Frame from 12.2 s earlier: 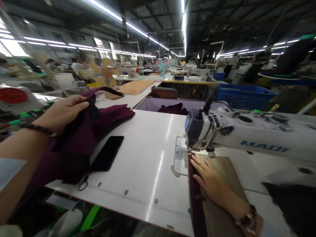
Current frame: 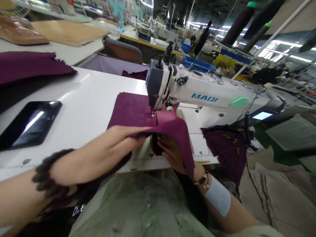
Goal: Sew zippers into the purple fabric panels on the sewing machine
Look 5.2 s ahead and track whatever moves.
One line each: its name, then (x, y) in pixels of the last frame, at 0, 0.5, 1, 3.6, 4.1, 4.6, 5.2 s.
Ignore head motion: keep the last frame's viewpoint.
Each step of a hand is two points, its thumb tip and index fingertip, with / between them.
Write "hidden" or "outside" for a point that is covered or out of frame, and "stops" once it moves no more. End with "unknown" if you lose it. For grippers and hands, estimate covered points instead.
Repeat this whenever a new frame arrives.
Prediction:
purple fabric panel with slit: (143, 122) (141, 116) (139, 109) (146, 151) (145, 149) stops
taupe pocket lining with zipper: hidden (171, 136) (171, 135) hidden (179, 120) (182, 129) (182, 127)

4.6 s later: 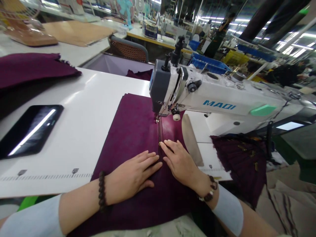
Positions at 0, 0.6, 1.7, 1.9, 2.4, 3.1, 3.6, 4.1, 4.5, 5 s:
purple fabric panel with slit: (147, 161) (146, 158) (143, 140) (143, 135) (144, 127) (144, 126) (144, 126) (143, 125) (143, 125) (143, 120)
taupe pocket lining with zipper: (191, 140) (190, 137) (186, 126) (186, 126) (187, 124) (186, 124) (186, 123) stops
left hand: (156, 184)/(162, 165) (159, 184)/(163, 165) (156, 152)/(161, 144) (156, 147)/(161, 139) (155, 139)/(159, 133) (157, 151)/(160, 136) (158, 150)/(161, 133) (157, 150)/(160, 133) (158, 149)/(161, 132) (158, 142)/(161, 128)
right hand: (165, 157)/(159, 144) (167, 156)/(161, 144) (162, 135)/(160, 125) (162, 131)/(159, 122) (162, 126)/(159, 121) (162, 125)/(159, 120) (162, 124)/(160, 122) (162, 124)/(160, 121) (162, 123)/(160, 122) (162, 121)/(161, 123)

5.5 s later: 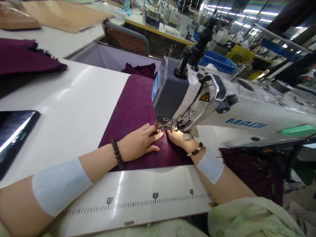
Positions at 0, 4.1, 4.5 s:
purple fabric panel with slit: (146, 122) hidden (192, 138)
taupe pocket lining with zipper: (195, 132) (185, 172) (181, 167)

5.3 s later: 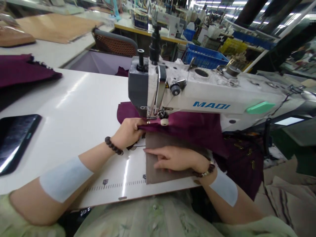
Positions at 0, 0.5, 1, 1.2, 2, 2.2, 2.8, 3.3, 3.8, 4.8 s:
purple fabric panel with slit: (175, 126) (175, 129) (174, 129) (173, 129) (172, 134) stops
left hand: (145, 130)/(151, 129) (147, 131)/(152, 135) (150, 130)/(146, 133) (149, 128)/(146, 130) (145, 142)/(145, 132) (146, 145)/(147, 131) (149, 145)/(148, 129) stops

